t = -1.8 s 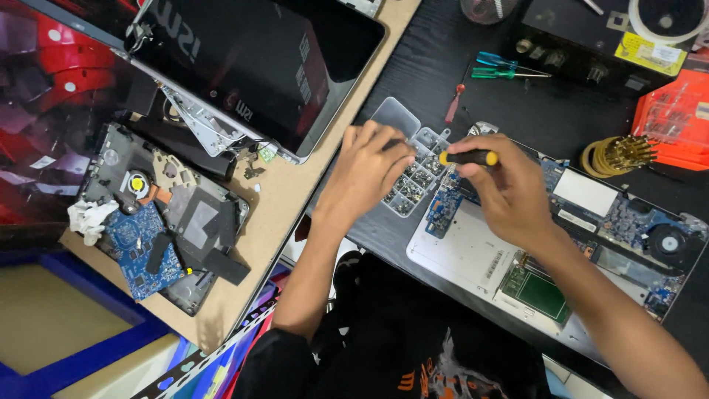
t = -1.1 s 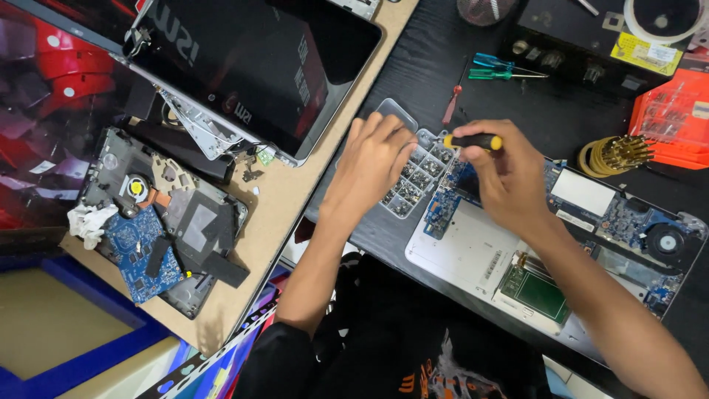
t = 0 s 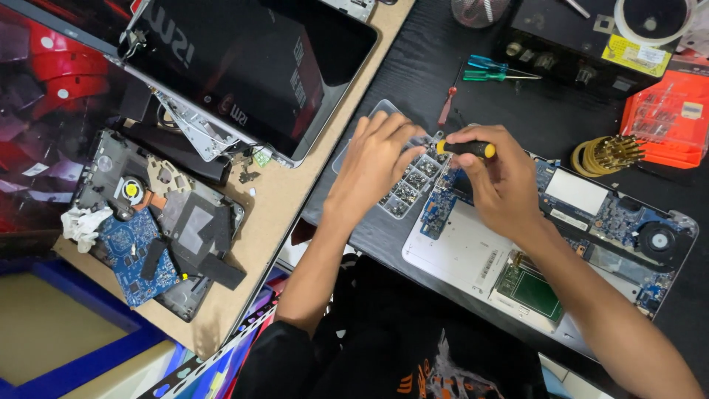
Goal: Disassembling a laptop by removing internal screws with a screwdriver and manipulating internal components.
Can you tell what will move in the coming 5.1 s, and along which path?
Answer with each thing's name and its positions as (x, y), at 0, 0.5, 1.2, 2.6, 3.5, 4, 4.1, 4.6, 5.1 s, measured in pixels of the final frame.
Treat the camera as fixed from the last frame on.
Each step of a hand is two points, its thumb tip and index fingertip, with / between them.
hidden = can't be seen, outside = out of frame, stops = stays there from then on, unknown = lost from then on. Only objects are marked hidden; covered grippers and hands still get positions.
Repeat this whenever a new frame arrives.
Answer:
yellow and black screwdriver: (461, 147) (487, 147) (443, 156) (434, 159) (492, 176) (597, 262) (612, 285) (653, 320) (687, 333)
tiny screw: hidden hidden hidden hidden (441, 186) (495, 231) (511, 244) (556, 265) (593, 262)
left hand: (423, 151)/(421, 137) (433, 155)/(431, 145) (398, 156)/(394, 153) (381, 165)/(388, 163) (436, 195)/(438, 183) (489, 233)/(497, 224) (506, 250)/(515, 234) (546, 269)/(558, 256) (603, 281)/(634, 232)
right hand: (463, 152)/(457, 138) (494, 150)/(491, 135) (446, 157)/(440, 149) (440, 160)/(429, 154) (516, 177)/(497, 158) (652, 298)/(624, 250) (662, 325)/(640, 274) (692, 359)/(688, 317) outside

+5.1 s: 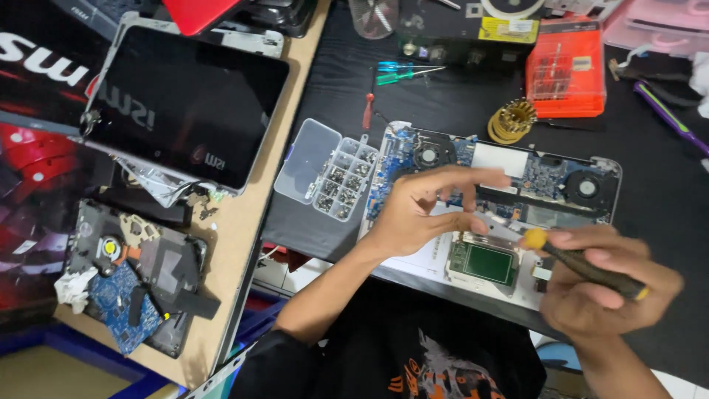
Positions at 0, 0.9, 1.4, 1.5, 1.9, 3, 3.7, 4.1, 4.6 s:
yellow and black screwdriver: (572, 258) (647, 190) (625, 191) (623, 191) (608, 195) stops
left hand: (487, 227)/(500, 178) (535, 186)/(577, 189) (512, 178)/(574, 185) (515, 178)/(573, 185) stops
right hand: (610, 290)/(605, 255) (662, 179)/(649, 176) (634, 182)/(620, 180) (631, 183)/(620, 179) (590, 194)/(625, 194) (614, 187)/(640, 200) (617, 193)/(638, 189) (604, 199)/(621, 192) (589, 196)/(639, 196)

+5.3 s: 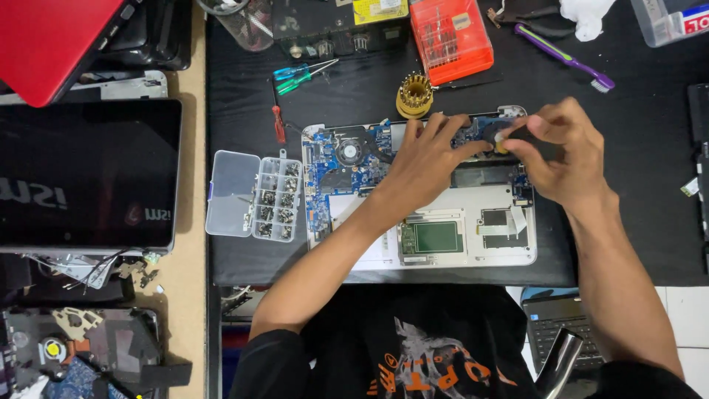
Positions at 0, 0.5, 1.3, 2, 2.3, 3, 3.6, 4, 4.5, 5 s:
yellow and black screwdriver: (510, 142) (511, 142) (510, 142) (517, 134) (538, 126) (518, 136) (518, 125) (525, 126) (520, 128) (515, 129)
right hand: (507, 144)/(532, 130) (507, 155)/(528, 132) (504, 152)/(517, 128) (516, 133)/(544, 109) (548, 122)/(581, 108) (518, 137)/(552, 124) (536, 129)/(540, 124) (542, 124)/(544, 113) (546, 124)/(531, 111) (548, 112)/(519, 111)

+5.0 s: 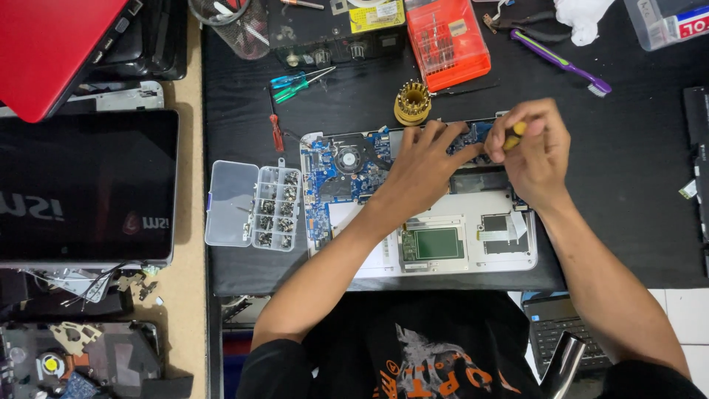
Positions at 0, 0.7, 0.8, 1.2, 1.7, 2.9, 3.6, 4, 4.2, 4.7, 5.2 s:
yellow and black screwdriver: (512, 139) (516, 135) (513, 135) (518, 134) (516, 135) (526, 128) (536, 129) (536, 130) (531, 132) (523, 145) (521, 142)
left hand: (442, 158)/(471, 154) (439, 159)/(474, 153) (439, 159)/(473, 153) (439, 162)/(475, 153) (441, 160)/(475, 154) (441, 160)/(478, 151) (436, 160)/(482, 148) (462, 162)/(483, 147) (460, 171)/(484, 154) (449, 162)/(485, 153) (449, 162)/(484, 153)
right hand: (545, 121)/(516, 120) (553, 123)/(523, 109) (545, 122)/(525, 117) (559, 126)/(529, 108) (553, 125)/(527, 114) (563, 111)/(547, 108) (584, 97)/(557, 106) (584, 98)/(556, 110) (573, 112)/(554, 114) (554, 120)/(517, 146) (531, 137)/(542, 133)

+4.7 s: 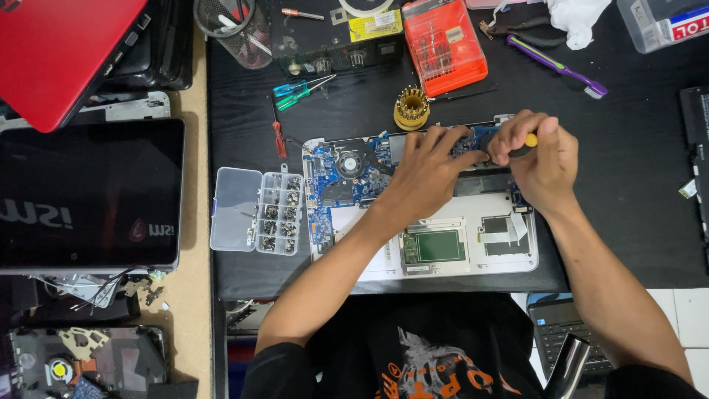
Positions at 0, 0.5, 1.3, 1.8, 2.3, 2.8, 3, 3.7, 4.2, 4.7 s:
yellow and black screwdriver: (520, 146) (518, 144) (513, 136) (525, 127) (529, 123) stops
left hand: (448, 164)/(484, 155) (449, 165)/(482, 155) (451, 165)/(478, 161) (451, 167)/(485, 154) (455, 167)/(483, 155) (441, 161)/(482, 152) (450, 163)/(485, 150) (443, 165)/(483, 154) (466, 167)/(482, 150) (457, 166)/(481, 153)
right hand: (549, 122)/(514, 148) (526, 138)/(538, 135) (547, 120)/(511, 125) (568, 99)/(534, 107) (569, 92)/(537, 101) (569, 92)/(538, 98) (575, 91)/(544, 97) (574, 94)/(544, 99) (578, 93)/(547, 99) (571, 93)/(541, 100)

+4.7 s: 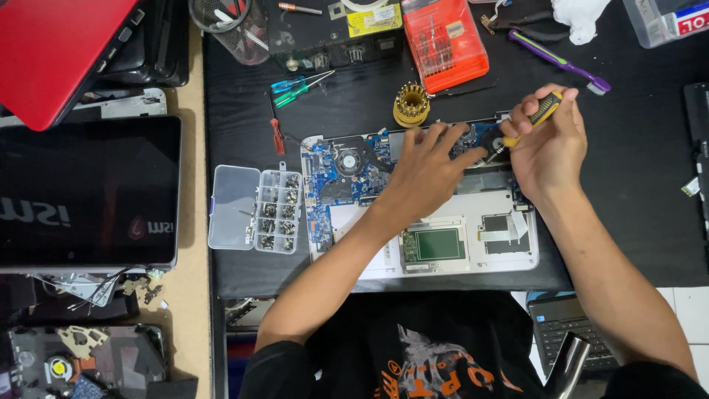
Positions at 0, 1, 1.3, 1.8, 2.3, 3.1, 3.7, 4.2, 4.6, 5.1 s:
yellow and black screwdriver: (531, 121) (531, 123) (532, 120) (523, 127) (527, 133) (518, 137) (527, 140) (549, 127) (472, 150) (356, 173)
left hand: (457, 164)/(481, 151) (461, 165)/(482, 151) (454, 163)/(483, 150) (454, 164)/(484, 149) (463, 167)/(482, 151) (461, 166)/(480, 150) (479, 176)/(484, 153) (479, 172)/(473, 165) (315, 213)/(316, 214) (251, 221)/(248, 216)
right hand: (573, 90)/(543, 98) (576, 89)/(543, 95) (582, 87)/(549, 92) (557, 95)/(546, 98) (553, 125)/(551, 107) (543, 132)/(540, 115) (564, 131)/(553, 112) (602, 106)/(577, 96) (492, 118)/(483, 123) (364, 168)/(363, 138)

